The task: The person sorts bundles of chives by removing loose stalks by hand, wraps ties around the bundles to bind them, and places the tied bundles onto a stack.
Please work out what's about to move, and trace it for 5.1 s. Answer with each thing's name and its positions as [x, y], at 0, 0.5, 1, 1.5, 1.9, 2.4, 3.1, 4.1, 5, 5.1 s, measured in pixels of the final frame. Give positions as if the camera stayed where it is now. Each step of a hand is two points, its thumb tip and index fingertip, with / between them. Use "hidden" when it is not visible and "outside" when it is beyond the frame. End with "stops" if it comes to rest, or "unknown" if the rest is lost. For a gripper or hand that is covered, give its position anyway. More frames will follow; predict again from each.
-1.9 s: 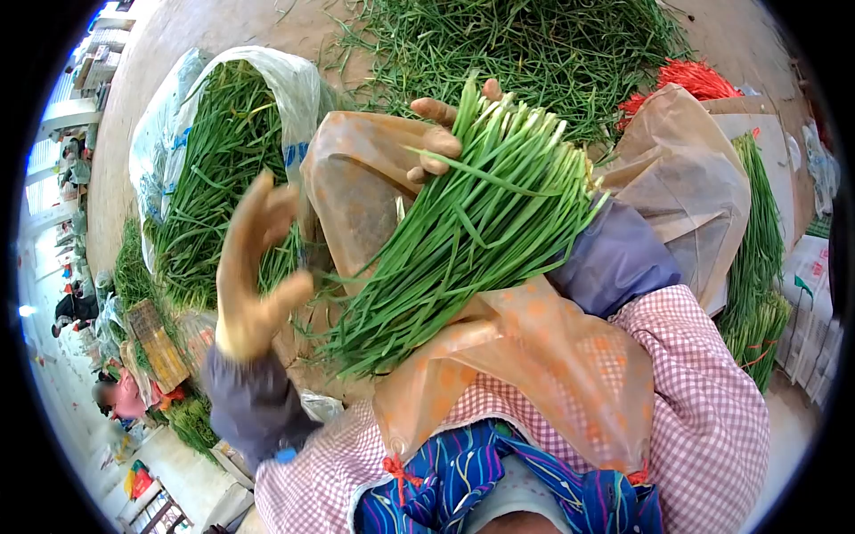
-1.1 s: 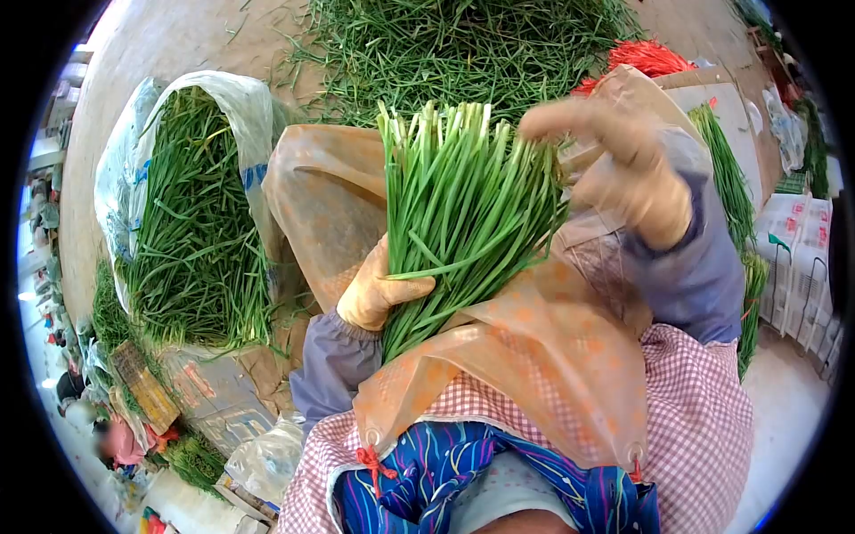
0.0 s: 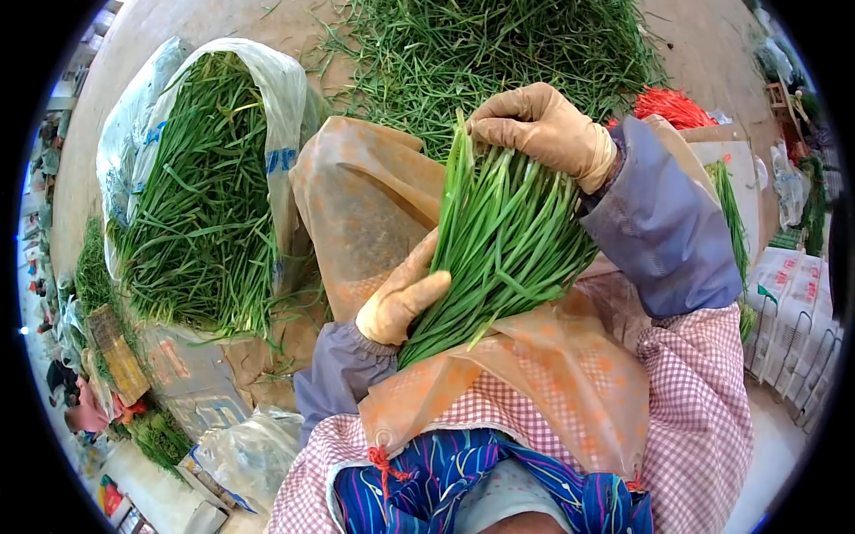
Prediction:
bunch of chives: [497, 240] [506, 239] [496, 245] [501, 247] [493, 245] [519, 249] [486, 249] [481, 244] [469, 246] [469, 248]
left hand: [450, 279]/[459, 221] [440, 256]/[457, 221] [433, 255]/[454, 221] [447, 267]/[456, 222] [423, 245]/[443, 226] [445, 289]/[469, 238] [433, 298]/[458, 253] [425, 292]/[458, 254] [403, 278]/[441, 252] [406, 279]/[443, 252]
right hand: [475, 134]/[467, 134] [622, 10]/outside [508, 86]/[500, 86] [465, 110]/[460, 117] [678, 40]/[664, 43] [614, 181]/[573, 176] [652, 164]/[657, 135] [587, 220]/[585, 197] [516, 183]/[527, 141] [488, 171]/[499, 146]

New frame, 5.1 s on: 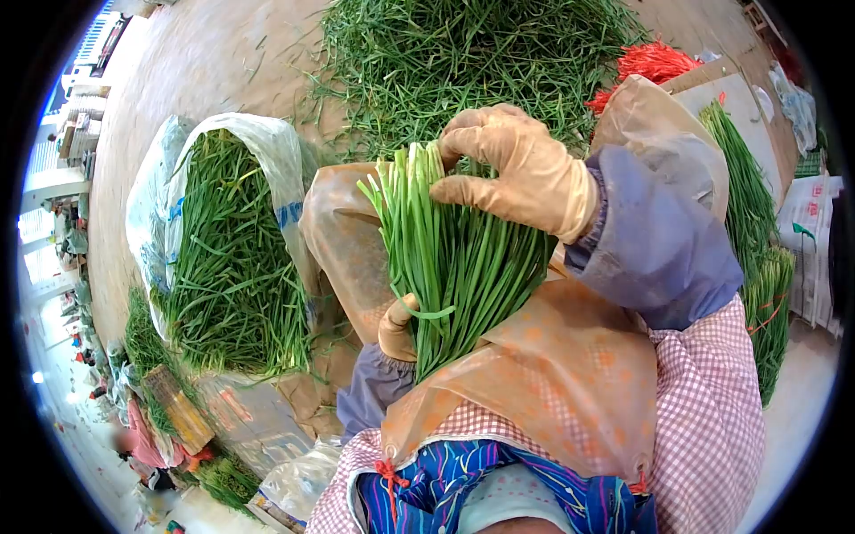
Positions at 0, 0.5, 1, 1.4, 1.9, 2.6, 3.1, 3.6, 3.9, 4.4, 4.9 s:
bunch of chives: [461, 260] [466, 248] [467, 243] [445, 256] [438, 277] [458, 259] [520, 187] [523, 198] [524, 219] [570, 195] [572, 200]
left hand: [406, 300]/[441, 269] [415, 314]/[455, 263] [427, 314]/[446, 256] [345, 303]/[412, 249] [447, 209]/[465, 199] [483, 159]/[502, 176] [537, 80]/[548, 88] [530, 90]/[542, 73] [537, 117]/[553, 105] [574, 133]/[599, 124] [593, 166]/[604, 144]
right hand: [441, 190]/[450, 163] [524, 56]/[512, 53] [549, 171]/[525, 163] [507, 189]/[447, 194] [482, 165]/[443, 175] [466, 106]/[451, 120] [536, 25]/[493, 45] [583, 225]/[557, 170] [548, 187]/[540, 165] [622, 11]/[590, 11] outside

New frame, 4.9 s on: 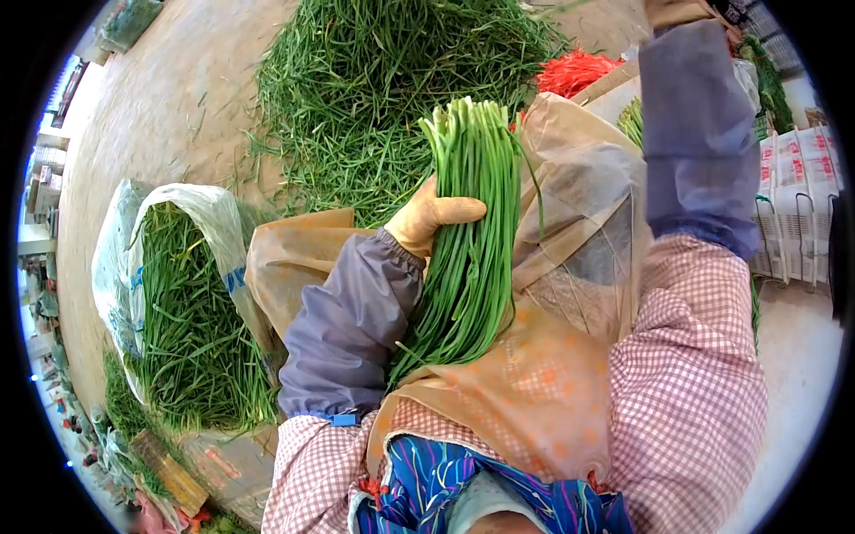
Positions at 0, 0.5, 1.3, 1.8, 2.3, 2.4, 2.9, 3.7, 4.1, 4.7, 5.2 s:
bunch of chives: [470, 240] [471, 247] [457, 253] [456, 241] [454, 246] [456, 246] [455, 256] [430, 244] [422, 242] [437, 237] [443, 185]
left hand: [482, 207]/[501, 177] [487, 210]/[505, 178] [472, 203]/[489, 178] [447, 206]/[480, 179] [456, 209]/[484, 179] [459, 206]/[483, 174] [454, 200]/[477, 177] [430, 204]/[461, 158] [413, 208]/[455, 156] [441, 202]/[445, 145] [466, 160]/[423, 117]
right hand: outside [535, 114]/[521, 94] [447, 146]/[431, 93] [493, 193]/[479, 190] [506, 141]/[510, 93] [444, 146]/[441, 93] [526, 11]/[510, 17] outside [490, 86]/[478, 97] [461, 109]/[415, 127] [426, 246]/[432, 167]

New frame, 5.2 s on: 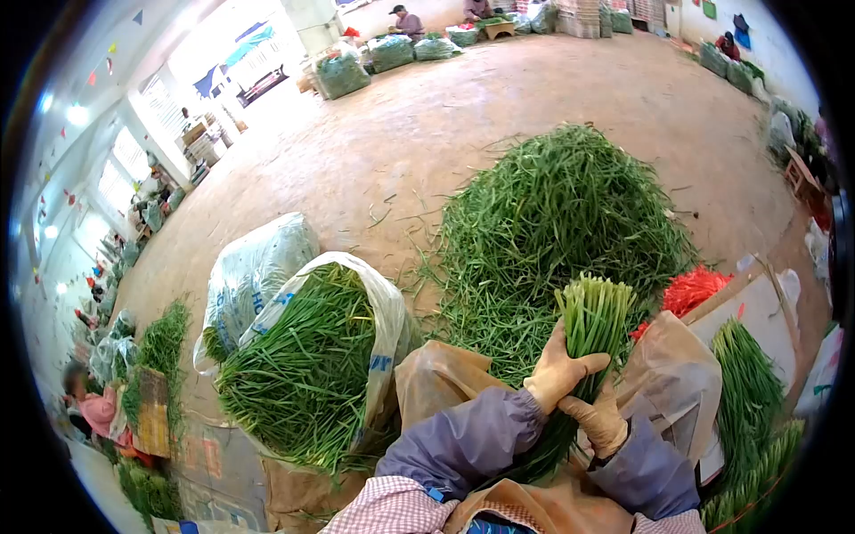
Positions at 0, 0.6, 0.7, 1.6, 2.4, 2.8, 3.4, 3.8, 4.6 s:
bunch of chives: [581, 367] [745, 387] [771, 401] [755, 459] [760, 444] [761, 447] [747, 394] [752, 393] [757, 382]
left hand: [600, 356]/[583, 318] [767, 374]/[772, 337] [784, 383]/[791, 350] [749, 402]/[755, 390] [753, 385]/[753, 379] [745, 390]/[749, 385] [744, 313]/[748, 311] [672, 266]/[658, 241] [725, 292]/[721, 294]
right hand: [560, 400]/[578, 354] [731, 398]/[733, 361] [766, 403]/[763, 380] [767, 456]/[768, 421] [777, 438]/[776, 400] [775, 445]/[776, 405] [759, 375]/[748, 356] stops

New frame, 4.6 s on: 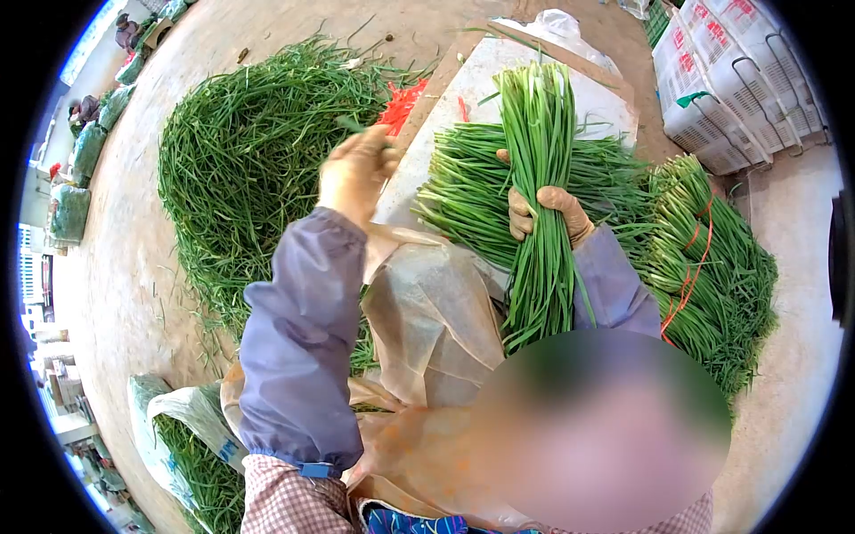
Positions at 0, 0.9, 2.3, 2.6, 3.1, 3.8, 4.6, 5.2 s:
bunch of chives: [541, 200] [608, 186] [571, 197] [559, 198] [555, 191] [567, 190] [582, 186] [573, 187]
red plastic tie: [464, 108] [464, 108] [464, 108] [464, 108] [444, 227] [461, 227] [402, 186] [441, 205]
left hand: [378, 130]/[382, 131] [304, 184]/[284, 157] [467, 231]/[517, 149] [469, 222]/[518, 144] [469, 208]/[511, 136] [468, 201]/[514, 139] [484, 206]/[507, 172] [501, 189]/[519, 176]
right hand: [548, 194]/[503, 157] [608, 246]/[579, 158] [551, 271]/[565, 238] [548, 285]/[550, 270] [506, 257]/[497, 246] [496, 246]/[492, 244] [492, 174]/[489, 180] [634, 203]/[635, 200]

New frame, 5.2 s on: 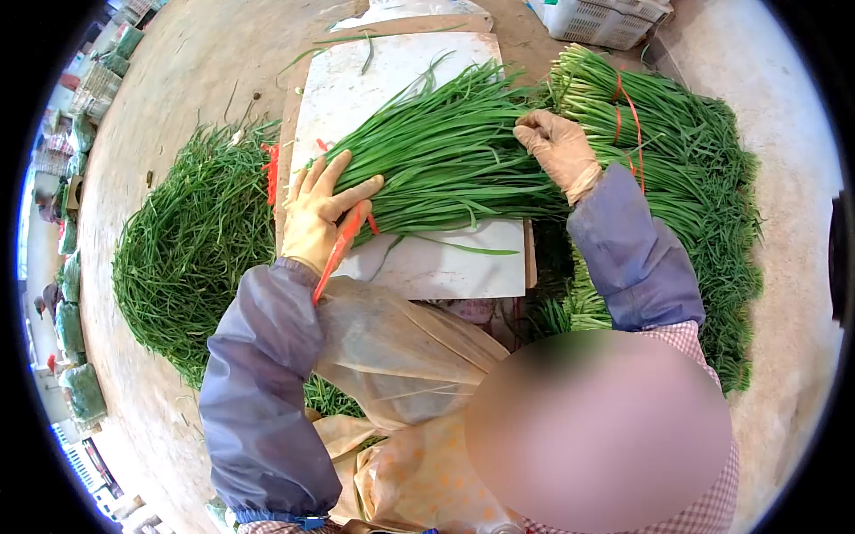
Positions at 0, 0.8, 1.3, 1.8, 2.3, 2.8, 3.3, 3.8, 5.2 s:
bunch of chives: [434, 158] [433, 156] [433, 157] [430, 159] [422, 159] [437, 158] [432, 156] [432, 156] [407, 211]
red plastic tie: [347, 234] [347, 232] [348, 232] [347, 230] [345, 230] [344, 229] [347, 228] [347, 229] [400, 256]
left hand: [363, 203]/[374, 181] [362, 202]/[372, 179] [360, 201]/[372, 179] [361, 201]/[371, 179] [363, 200]/[371, 178] [363, 200]/[371, 178] [365, 201]/[371, 178] [361, 199]/[369, 176] [347, 227]/[362, 206]
right hand: [516, 131]/[520, 126] [504, 131]/[503, 136] [557, 98]/[547, 104] [522, 86]/[518, 107] [441, 154]/[445, 146] [517, 120]/[516, 132] [541, 89]/[526, 109] [533, 113]/[532, 118] [356, 159]/[367, 155]

